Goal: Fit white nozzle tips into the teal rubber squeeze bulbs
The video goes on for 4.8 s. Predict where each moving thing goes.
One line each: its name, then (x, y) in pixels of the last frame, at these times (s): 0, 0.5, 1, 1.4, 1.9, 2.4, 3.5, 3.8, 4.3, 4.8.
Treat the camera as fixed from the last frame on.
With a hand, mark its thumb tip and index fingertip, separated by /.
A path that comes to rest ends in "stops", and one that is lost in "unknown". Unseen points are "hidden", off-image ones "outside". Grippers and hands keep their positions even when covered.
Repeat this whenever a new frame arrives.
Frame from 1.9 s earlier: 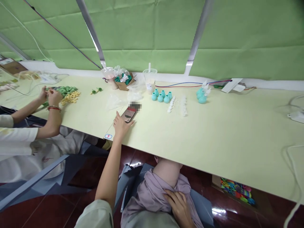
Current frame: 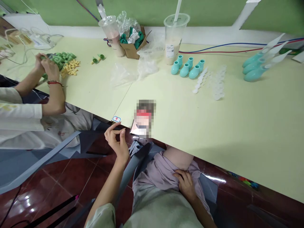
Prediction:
left hand: (122, 130)/(124, 133) (122, 129)/(115, 119) (142, 114)/(132, 105) (157, 111)/(147, 94) (157, 111)/(149, 95) (157, 110)/(147, 94) (143, 146)/(140, 124) (143, 144)/(139, 123) (145, 142)/(141, 124) (143, 139)/(127, 122)

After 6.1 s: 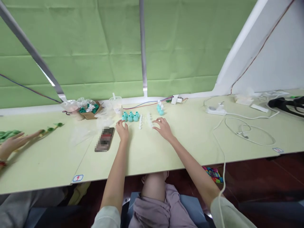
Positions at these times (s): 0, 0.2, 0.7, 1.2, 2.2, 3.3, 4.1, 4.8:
white nozzle tip: (140, 127) (140, 127) (140, 127) (141, 126) (147, 129) (136, 125) (138, 126) (138, 126)
translucent nozzle cap: (151, 127) (151, 128) (163, 122) (166, 123) (170, 126) stops
left hand: (126, 124)/(126, 122) (126, 125)/(127, 123) (134, 126)/(135, 124) (140, 128)/(138, 124) (148, 132)/(146, 131) (137, 126)/(137, 124) (140, 128)/(139, 126) (139, 128)/(138, 126)
right hand: (154, 129)/(153, 124) (151, 128)/(150, 126) (162, 120)/(161, 120) (164, 125)/(164, 120) (149, 130)/(146, 128) (153, 124)/(151, 122) (144, 122)/(143, 122) (146, 122)/(145, 121)

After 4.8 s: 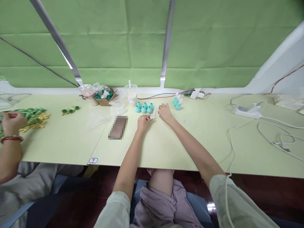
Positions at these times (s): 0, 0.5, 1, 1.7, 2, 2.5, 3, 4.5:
white nozzle tip: (152, 117) (152, 118) (152, 118) (153, 117) (154, 118) (155, 119) (158, 121) (164, 123)
left hand: (152, 119)/(152, 118) (153, 119)/(152, 118) (153, 119)/(152, 118) (153, 118)/(153, 118) (154, 119)/(153, 118) (155, 122)/(155, 121) (159, 123)/(158, 121) (165, 125)/(164, 124)
right hand: (160, 114)/(159, 113) (160, 115)/(160, 115) (158, 115)/(157, 116) (180, 123)/(178, 123) (183, 132)/(181, 129) (179, 129)/(176, 130) (165, 121)/(165, 121) (166, 121)/(165, 122)

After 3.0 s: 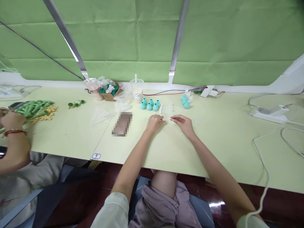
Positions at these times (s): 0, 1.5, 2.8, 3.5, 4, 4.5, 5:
white nozzle tip: (164, 120) (171, 122) (172, 124) (171, 124) (165, 116) (169, 118) (171, 119)
translucent nozzle cap: (197, 121) (197, 121) (197, 121) (197, 121) (199, 120) (175, 119) (175, 120)
left hand: (165, 121)/(164, 120) (172, 124)/(171, 122) (170, 124)/(173, 122) (171, 123)/(172, 121) (164, 117)/(167, 113) (169, 119)/(169, 118) (170, 120)/(171, 118)
right hand: (173, 120)/(172, 119) (173, 121)/(172, 121) (176, 123)/(171, 122) (174, 120)/(171, 120) (198, 121)/(199, 118) (179, 122)/(177, 119) (179, 121)/(174, 118)

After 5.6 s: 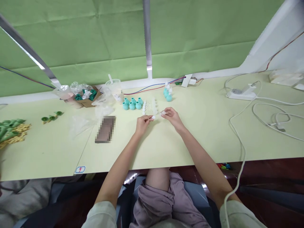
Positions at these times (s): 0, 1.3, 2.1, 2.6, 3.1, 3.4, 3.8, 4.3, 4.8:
white nozzle tip: (153, 118) (155, 120) (156, 123) (156, 122) (156, 121) (160, 113) (163, 114) stops
translucent nozzle cap: (163, 113) (158, 120) (158, 123) (159, 122) (159, 121) (162, 112) (166, 112) (167, 114) (167, 114)
left hand: (152, 119)/(154, 117) (151, 121)/(155, 121) (149, 125)/(152, 127) (151, 123)/(154, 123) (155, 122)/(156, 119) (142, 115)/(142, 110) (142, 114)/(140, 108) (137, 107)/(135, 102) (137, 105)/(137, 101)
right hand: (162, 115)/(164, 111) (157, 122)/(156, 119) (157, 125)/(155, 124) (157, 124)/(156, 122) (159, 122)/(157, 121) (161, 115)/(160, 110) (165, 113)/(162, 108) (165, 112)/(164, 113) (164, 112)/(163, 114)

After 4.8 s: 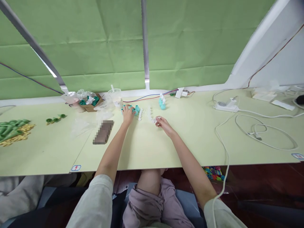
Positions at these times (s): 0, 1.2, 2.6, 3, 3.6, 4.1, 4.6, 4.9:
white nozzle tip: (156, 121) (153, 125) (142, 123) (145, 125) (147, 127) stops
translucent nozzle cap: (158, 120) (155, 124) (144, 122) (147, 125) (149, 127) stops
left hand: (134, 112)/(134, 108) (151, 127)/(152, 125) (142, 125)/(143, 122) (145, 128)/(146, 124) (147, 129)/(148, 126) stops
right hand: (156, 118)/(156, 120) (152, 122)/(155, 126) (145, 121)/(145, 121) (147, 126)/(147, 126) stops

